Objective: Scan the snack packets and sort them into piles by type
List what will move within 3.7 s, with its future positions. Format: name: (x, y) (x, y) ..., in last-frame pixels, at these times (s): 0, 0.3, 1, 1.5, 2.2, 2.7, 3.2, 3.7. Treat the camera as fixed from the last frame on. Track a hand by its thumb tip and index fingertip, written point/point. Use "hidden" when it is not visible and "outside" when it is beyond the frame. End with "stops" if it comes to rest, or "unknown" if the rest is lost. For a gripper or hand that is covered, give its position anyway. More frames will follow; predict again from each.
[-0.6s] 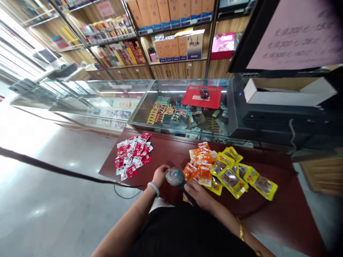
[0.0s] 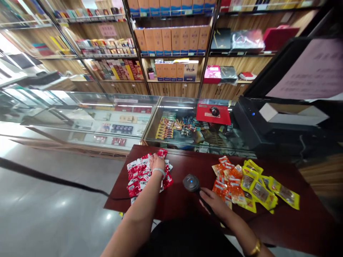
handheld barcode scanner: (192, 184) (192, 180) (202, 166) (200, 165) (196, 170) (196, 174) (197, 176) (203, 176)
red and white snack packet: (161, 154) (163, 154) (184, 158) (207, 162) stops
red and white snack packet: hidden hidden hidden hidden (177, 170) (177, 170) (183, 165) (200, 166)
right hand: (200, 192)/(197, 194) (199, 186)/(197, 190) (210, 171)/(209, 179) (207, 170)/(205, 178) (202, 175)/(202, 183) (203, 179)/(202, 186) (204, 181)/(202, 188) (210, 182)/(208, 189)

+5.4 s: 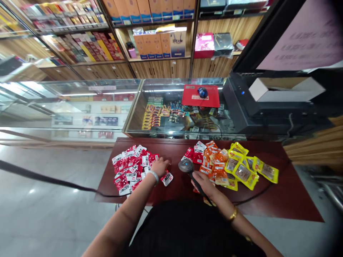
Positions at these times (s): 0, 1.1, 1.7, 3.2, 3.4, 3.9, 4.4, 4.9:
handheld barcode scanner: (186, 166) (186, 171) (174, 170) (181, 171) (177, 172) (180, 171) (186, 172) (190, 175)
red and white snack packet: (165, 176) (176, 159) (187, 159) hidden hidden hidden hidden hidden
red and white snack packet: hidden hidden hidden (151, 171) (157, 170) (162, 166) (176, 169) (182, 168)
left hand: (167, 173)/(169, 163) (178, 158)/(176, 159) (153, 161)/(151, 155) (174, 174)/(175, 168) (158, 171)/(158, 163) (163, 166)/(160, 163) (175, 170)/(175, 164) (183, 162)/(180, 158)
right hand: (191, 173)/(192, 178) (192, 176)/(192, 182) (178, 175)/(179, 179) (187, 176)/(187, 181) (183, 177)/(184, 182) (185, 177)/(186, 182) (192, 178)/(192, 184) (198, 181)/(196, 186)

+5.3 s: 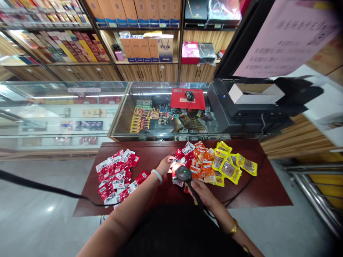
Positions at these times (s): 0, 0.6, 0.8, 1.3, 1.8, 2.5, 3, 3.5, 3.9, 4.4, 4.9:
handheld barcode scanner: (184, 175) (172, 177) (170, 177) (170, 175) (159, 182) (144, 192) (151, 185) (158, 179) (149, 182) (147, 182) (150, 179)
red and white snack packet: (139, 181) (144, 178) (146, 175) (162, 178) hidden hidden hidden hidden hidden hidden hidden
red and white snack packet: hidden hidden hidden (122, 200) (122, 200) (135, 196) (143, 189) hidden hidden hidden hidden
red and white snack packet: hidden hidden hidden hidden hidden hidden (118, 187) (118, 187) (118, 187) (122, 187) (141, 184)
left hand: (179, 162)/(177, 159) (144, 186)/(137, 177) (147, 180)/(142, 175) (167, 179)/(165, 173) (162, 179)/(162, 176) (141, 199)/(136, 186) (148, 186)/(143, 182) unknown
right hand: (191, 182)/(190, 189) (178, 183)/(177, 187) (176, 183)/(177, 187) (176, 181)/(176, 185) (165, 188)/(165, 189) (149, 195)/(153, 197) (157, 190)/(159, 191) (164, 184)/(167, 188) (154, 185)/(158, 189) (151, 186)/(154, 189) (155, 183)/(159, 186)

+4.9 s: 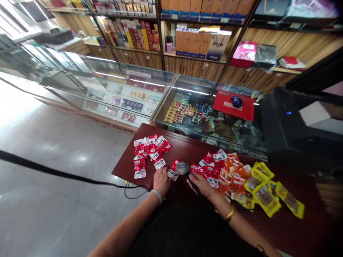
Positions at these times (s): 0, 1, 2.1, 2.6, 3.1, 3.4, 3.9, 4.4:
handheld barcode scanner: (183, 169) (188, 169) (187, 170) (185, 171) (196, 165) (195, 164) (200, 159) (203, 162)
red and white snack packet: (158, 160) (158, 160) (171, 173) (176, 173) (196, 182) hidden hidden hidden
red and white snack packet: hidden hidden (179, 159) (179, 159) (180, 159) (180, 159) (187, 157) (195, 172)
red and white snack packet: (163, 145) (163, 145) (163, 145) (163, 145) (163, 145) (176, 146) (180, 157) (180, 157)
right hand: (189, 175)/(188, 179) (195, 176)/(192, 180) (193, 177)/(192, 181) (192, 177)/(191, 182) (203, 172)/(200, 176) (202, 171)/(199, 176) (206, 166)/(204, 172) (210, 169)/(206, 174)

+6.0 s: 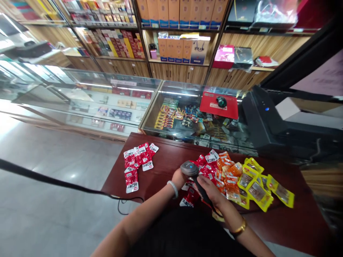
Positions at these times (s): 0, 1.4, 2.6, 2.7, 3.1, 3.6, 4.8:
handheld barcode scanner: (190, 170) (178, 171) (193, 177) (195, 176) (201, 175) (206, 174) (210, 171)
red and white snack packet: (132, 183) (140, 189) (165, 165) (168, 163) (182, 164) hidden hidden
red and white snack packet: (152, 150) (152, 150) (152, 150) (152, 150) (152, 150) (182, 151) (189, 168)
left hand: (191, 174)/(191, 169) (139, 181)/(138, 169) (164, 165)/(161, 169) (168, 164)/(165, 167) (180, 162)/(177, 166) (179, 154)/(178, 145) (189, 170)/(189, 164)
right hand: (197, 177)/(196, 182) (184, 176)/(184, 180) (203, 187)/(196, 189) (205, 186)/(198, 188) (210, 185)/(204, 188) (214, 182)/(208, 187) (217, 181)/(214, 188)

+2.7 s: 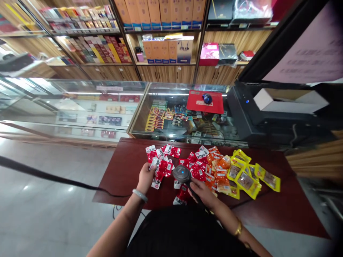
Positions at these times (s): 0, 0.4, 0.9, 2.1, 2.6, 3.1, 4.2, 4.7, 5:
handheld barcode scanner: (182, 174) (189, 172) (193, 171) (197, 168) (196, 169) (189, 172) (185, 168) (190, 165) (188, 168)
red and white snack packet: (156, 165) (172, 163) hidden hidden hidden hidden hidden hidden hidden
red and white snack packet: (173, 151) (173, 151) (175, 150) (181, 167) hidden hidden hidden hidden hidden
red and white snack packet: hidden hidden hidden (160, 162) (168, 166) (179, 157) hidden hidden hidden
red and white snack packet: hidden hidden hidden (165, 151) (165, 151) (165, 151) (167, 151) (178, 161) (182, 161)
left hand: (156, 165)/(154, 169) (169, 163)/(166, 166) (169, 154)/(168, 146) (179, 169)/(179, 163) (165, 164)/(165, 164) (176, 155)/(172, 158) (166, 154)/(162, 149) (176, 161)/(174, 162) (187, 167)/(187, 167)
right hand: (190, 183)/(185, 186) (196, 182)/(192, 185) (199, 178)/(196, 183) (202, 177)/(201, 183) (201, 179)/(201, 185) (197, 181)/(194, 186) (191, 175)/(189, 180) (196, 173)/(193, 178) (195, 176)/(193, 181)

